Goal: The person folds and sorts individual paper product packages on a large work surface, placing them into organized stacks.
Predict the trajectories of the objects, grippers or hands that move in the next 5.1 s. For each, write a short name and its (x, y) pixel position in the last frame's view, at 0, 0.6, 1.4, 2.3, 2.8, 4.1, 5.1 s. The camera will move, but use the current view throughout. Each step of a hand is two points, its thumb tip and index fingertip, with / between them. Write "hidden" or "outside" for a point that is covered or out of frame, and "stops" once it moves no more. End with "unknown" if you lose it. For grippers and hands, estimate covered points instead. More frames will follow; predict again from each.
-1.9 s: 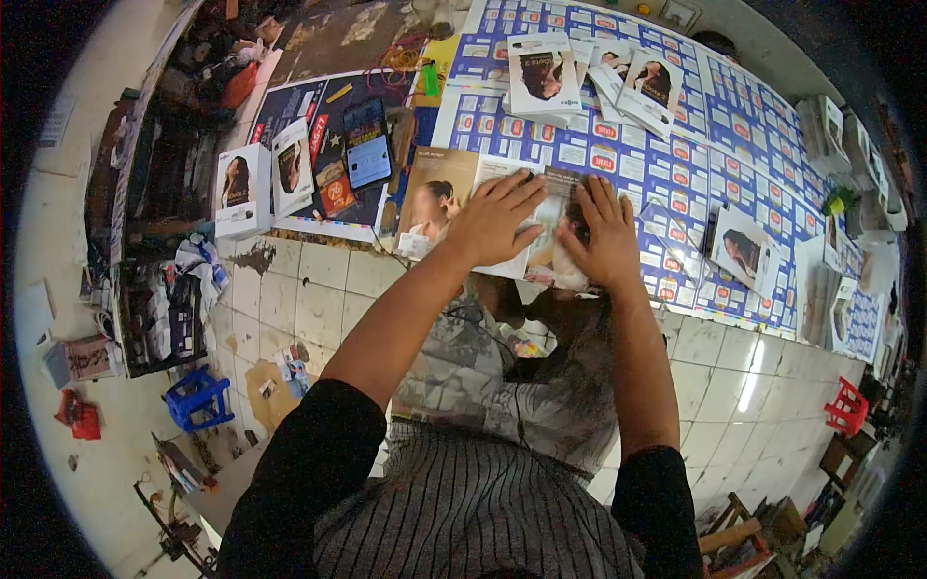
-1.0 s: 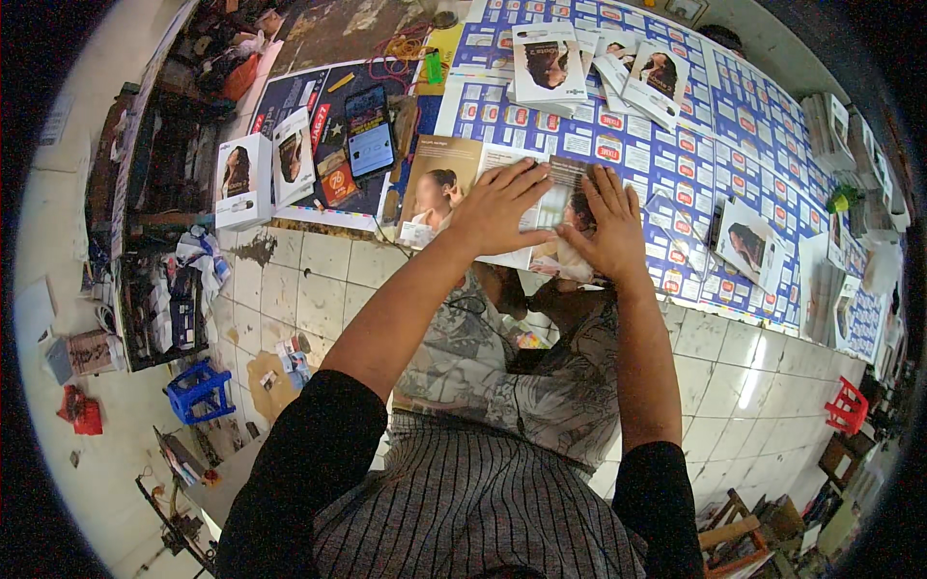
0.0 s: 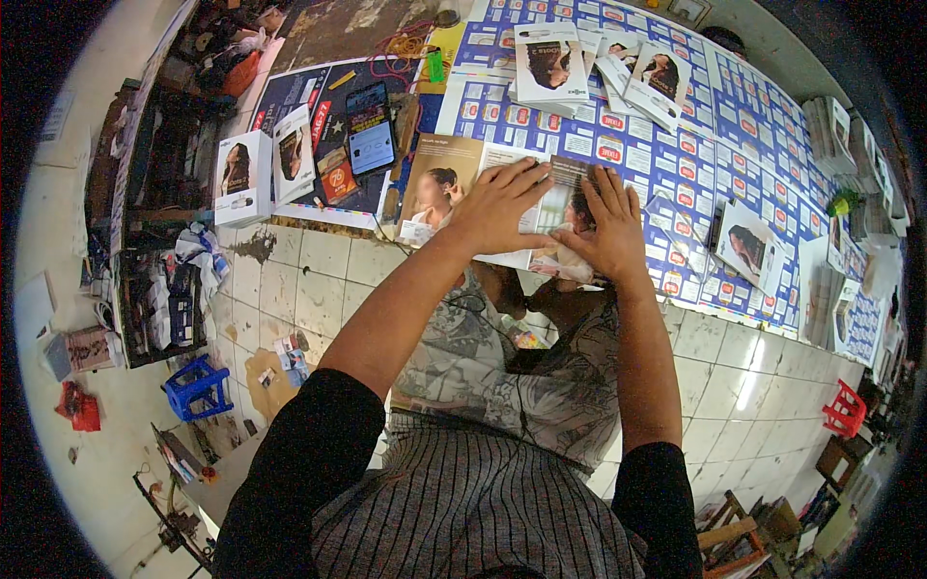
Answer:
folded printed paper brochure: (510, 205) (510, 206) (506, 201) (501, 207) (503, 201) (514, 220) (578, 218)
clear plastic creasing tool: (676, 232) (676, 232) (673, 223) (645, 157) (601, 256) hidden hidden

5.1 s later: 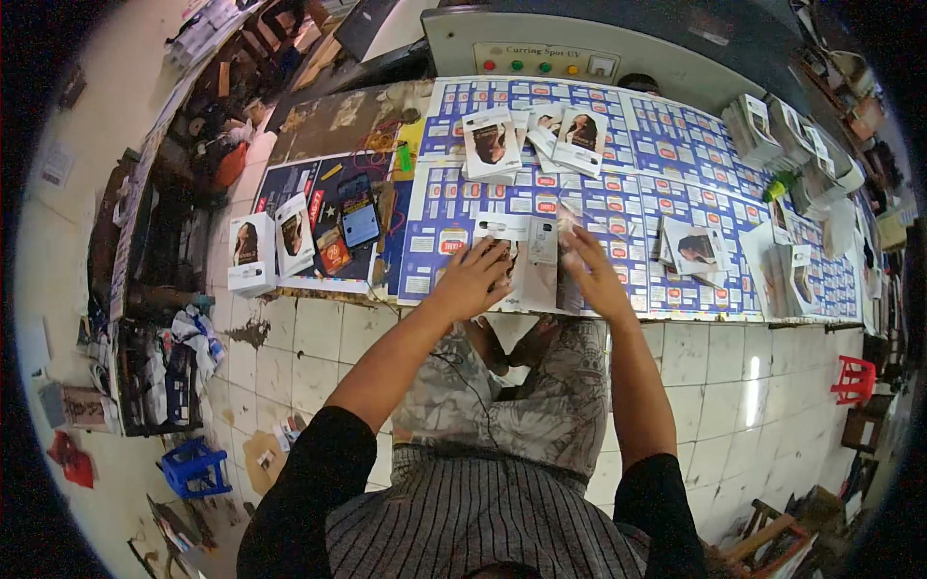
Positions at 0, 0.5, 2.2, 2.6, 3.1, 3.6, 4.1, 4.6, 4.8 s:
folded printed paper brochure: (527, 263) (515, 266) (515, 264) (515, 261) (516, 264) (512, 263) (513, 263) (504, 266) (503, 264)
clear plastic creasing tool: hidden hidden hidden hidden hidden hidden (612, 218) (587, 258) (552, 294)
left hand: (506, 285)/(507, 257) (506, 277)/(507, 247) (515, 298)/(515, 245) (516, 297)/(513, 245) (517, 300)/(511, 251) (516, 297)/(513, 244) (513, 297)/(522, 245) (501, 301)/(518, 251) (499, 304)/(516, 250)
right hand: (564, 253)/(565, 231) (518, 289)/(525, 250) (529, 283)/(542, 244) (523, 256)/(524, 228) (524, 249)/(518, 226) (523, 247)/(517, 224) (602, 212)/(617, 189) (589, 277)/(600, 243) (573, 320)/(573, 286)

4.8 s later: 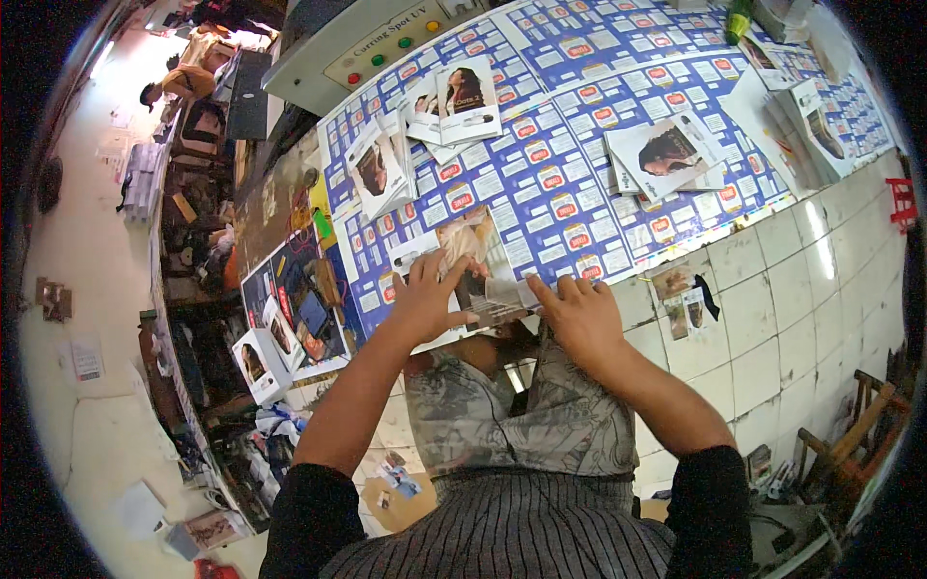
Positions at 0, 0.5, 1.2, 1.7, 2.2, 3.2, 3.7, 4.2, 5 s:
folded printed paper brochure: (458, 276) (459, 277) (456, 276) (455, 282) (484, 329) (462, 467) (470, 501) (466, 513) (454, 514)
clear plastic creasing tool: (514, 292) (490, 178) (494, 220) hidden hidden hidden hidden hidden hidden
left hand: (472, 318)/(465, 254) (473, 318)/(465, 255) (468, 314)/(464, 253) (469, 302)/(451, 253) (440, 327)/(424, 277) (442, 433)/(452, 406) (460, 488)/(469, 462) (459, 503)/(463, 484) (401, 514)/(385, 502)
right hand: (551, 309)/(534, 273) (529, 180)/(500, 152) (530, 235)/(504, 205) (514, 306)/(485, 273) (500, 297)/(485, 277) (492, 427)/(502, 390) (472, 490)/(467, 479) (468, 506)/(460, 495) (596, 519)/(589, 502)

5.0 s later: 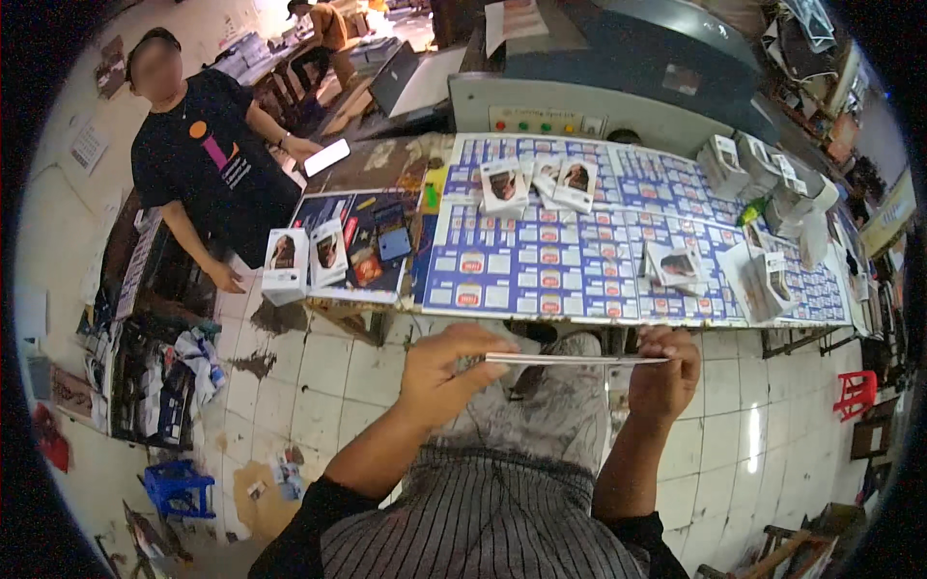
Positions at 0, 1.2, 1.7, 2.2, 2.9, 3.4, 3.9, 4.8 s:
folded printed paper brochure: (565, 360) (537, 377) (550, 359) (532, 359) (661, 524) (601, 156) (604, 193) (571, 202)
left hand: (501, 367)/(505, 342) (529, 377)/(532, 366) (480, 359)/(483, 350) (494, 315)/(498, 308) (477, 281)/(474, 257) (490, 282)/(479, 260) (487, 281)/(478, 260) (485, 278)/(474, 254)
right hand: (666, 358)/(658, 354) (550, 366)/(549, 356) (616, 328)/(616, 328) (568, 394)/(569, 386) (664, 538)/(661, 537) (612, 173)/(611, 172) (612, 192)/(614, 185) (649, 302)/(648, 285)

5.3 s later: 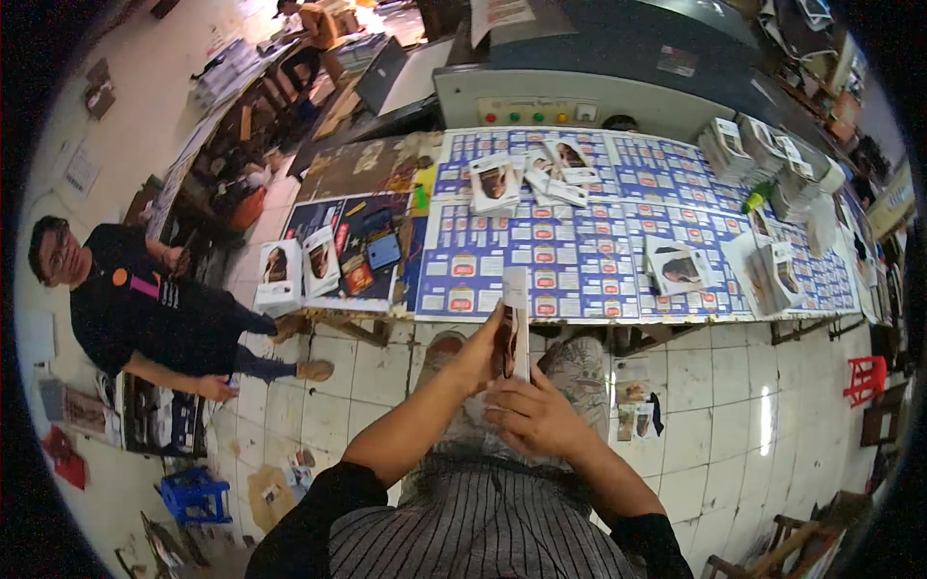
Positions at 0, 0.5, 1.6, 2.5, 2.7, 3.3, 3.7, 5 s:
folded printed paper brochure: (514, 330) (465, 337) (521, 346) (538, 353) (540, 350) (514, 362) (520, 289) (518, 283)
left hand: (498, 298)/(530, 317) (469, 316)/(531, 307) (481, 337)/(498, 324) (502, 347)/(498, 318) (512, 353)/(522, 337) (480, 342)/(512, 339) (443, 283)/(445, 280) (523, 260)/(499, 223)
right hand: (507, 417)/(490, 405) (523, 386)/(525, 378) (542, 372)/(543, 354) (559, 359)/(558, 336) (557, 361)/(579, 329) (527, 366)/(528, 349) (606, 300)/(609, 297) (584, 304)/(578, 292)

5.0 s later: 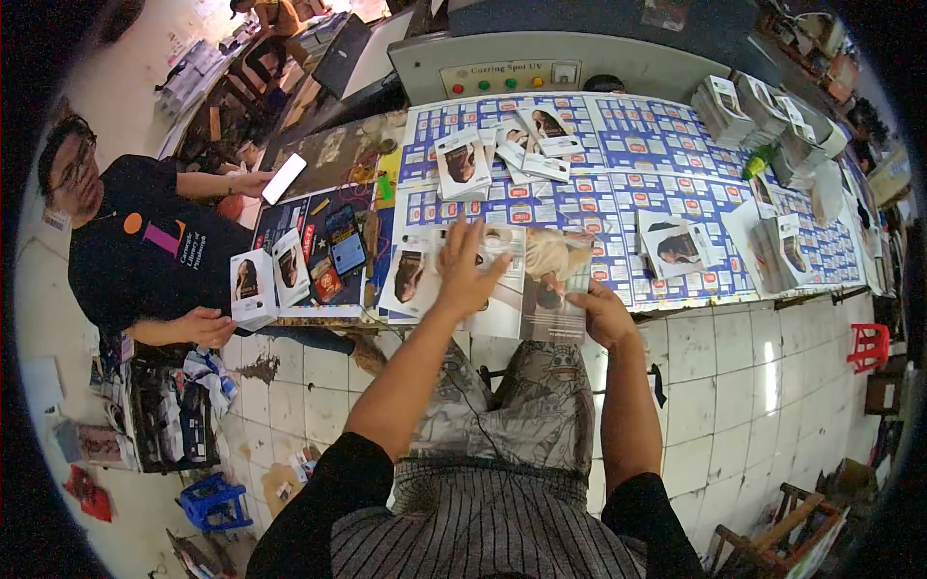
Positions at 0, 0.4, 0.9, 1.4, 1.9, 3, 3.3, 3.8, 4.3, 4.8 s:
folded printed paper brochure: (492, 281) (494, 330) (533, 272) (505, 275) (470, 274) stops
left hand: (498, 251)/(468, 213) (489, 277)/(485, 275) (465, 299)/(483, 290) (517, 310)/(525, 283) (492, 300)/(494, 276) (496, 302)/(495, 266) (497, 301)/(496, 267) (497, 305)/(497, 267) (498, 306)/(495, 268) (498, 304)/(511, 264)
right hand: (570, 294)/(563, 280) (561, 325)/(547, 312) (599, 273)/(591, 260) (598, 275)/(588, 265) (516, 285)/(519, 251) unknown

